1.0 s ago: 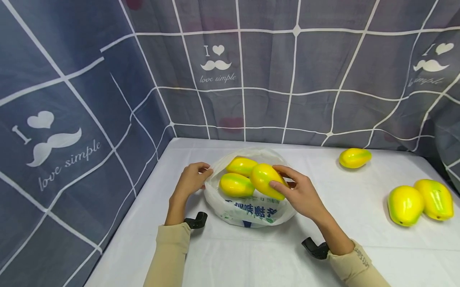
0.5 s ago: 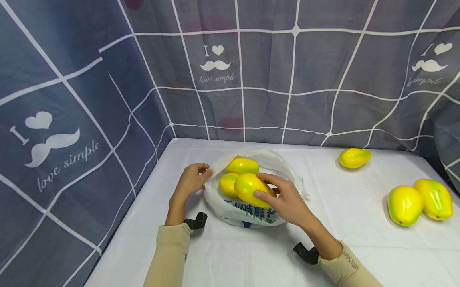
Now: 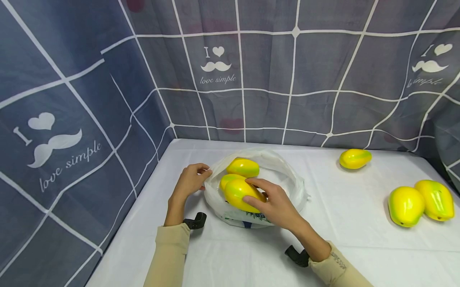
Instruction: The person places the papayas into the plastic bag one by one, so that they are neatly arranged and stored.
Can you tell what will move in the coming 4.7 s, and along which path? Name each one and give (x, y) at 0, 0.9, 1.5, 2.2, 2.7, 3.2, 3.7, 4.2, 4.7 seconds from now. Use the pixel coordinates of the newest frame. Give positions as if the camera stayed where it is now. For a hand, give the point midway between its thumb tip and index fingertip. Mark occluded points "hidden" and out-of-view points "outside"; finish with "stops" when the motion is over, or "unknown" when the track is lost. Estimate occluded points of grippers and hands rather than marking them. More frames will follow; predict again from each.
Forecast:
yellow-green papaya: (244, 195) (234, 197) (230, 205) (235, 204) stops
right hand: (243, 192) (232, 195) (226, 202) (229, 201) (230, 200) (238, 195) (264, 180) (293, 171) (319, 168)

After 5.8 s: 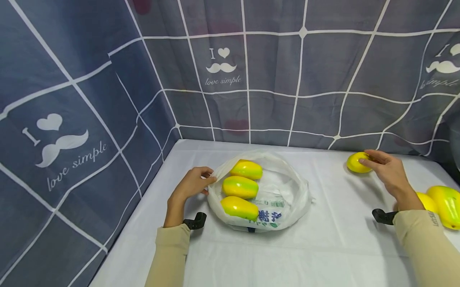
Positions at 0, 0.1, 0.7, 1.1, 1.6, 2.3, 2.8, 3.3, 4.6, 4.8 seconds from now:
yellow-green papaya: (362, 163) (361, 162) (363, 162) (363, 163) (359, 164) (356, 166) (354, 167) (353, 170) (340, 171) (333, 171)
right hand: (362, 155) (361, 156) (361, 152) (367, 153) (364, 159) (361, 162) (352, 159) (352, 162) (341, 164) (332, 165)

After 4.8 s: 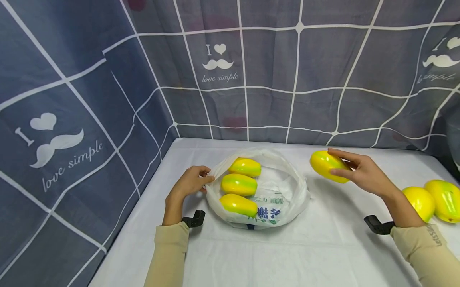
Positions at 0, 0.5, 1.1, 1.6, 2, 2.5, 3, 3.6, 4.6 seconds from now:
yellow-green papaya: (331, 167) (310, 169) (285, 170) (275, 173) stops
right hand: (330, 161) (309, 168) (282, 170) (271, 175) (274, 173) (276, 169) stops

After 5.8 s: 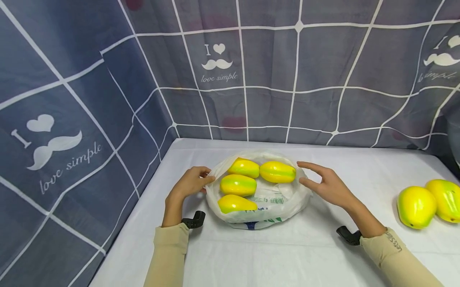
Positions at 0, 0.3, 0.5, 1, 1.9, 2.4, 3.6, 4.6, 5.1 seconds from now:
yellow-green papaya: (416, 207) (416, 207) (416, 207) (416, 207) (412, 207) (407, 209) (403, 213) (402, 213) (397, 212)
right hand: (298, 173) (320, 175) (336, 178) (383, 186) (422, 196) (410, 192) (404, 200) (404, 201) (396, 201)

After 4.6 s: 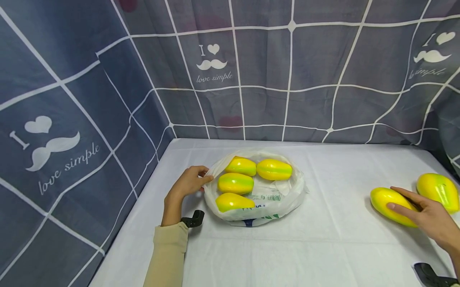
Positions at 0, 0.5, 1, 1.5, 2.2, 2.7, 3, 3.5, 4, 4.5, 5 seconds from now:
yellow-green papaya: (395, 207) (390, 206) (376, 203) (360, 202) (354, 197) (339, 192) (326, 189) (311, 183) (288, 174) (274, 176) (269, 180)
right hand: (397, 195) (390, 196) (373, 193) (358, 193) (350, 189) (336, 185) (323, 183) (307, 177) (285, 170) (269, 173) (265, 178)

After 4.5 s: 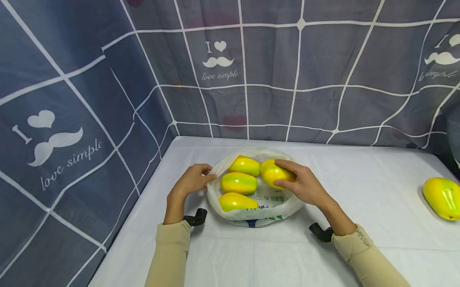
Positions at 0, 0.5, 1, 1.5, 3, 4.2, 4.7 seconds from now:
yellow-green papaya: (279, 176) (274, 180) (274, 184) stops
right hand: (274, 173) (270, 178) (268, 183) (268, 183) (271, 183) (329, 186) (365, 189)

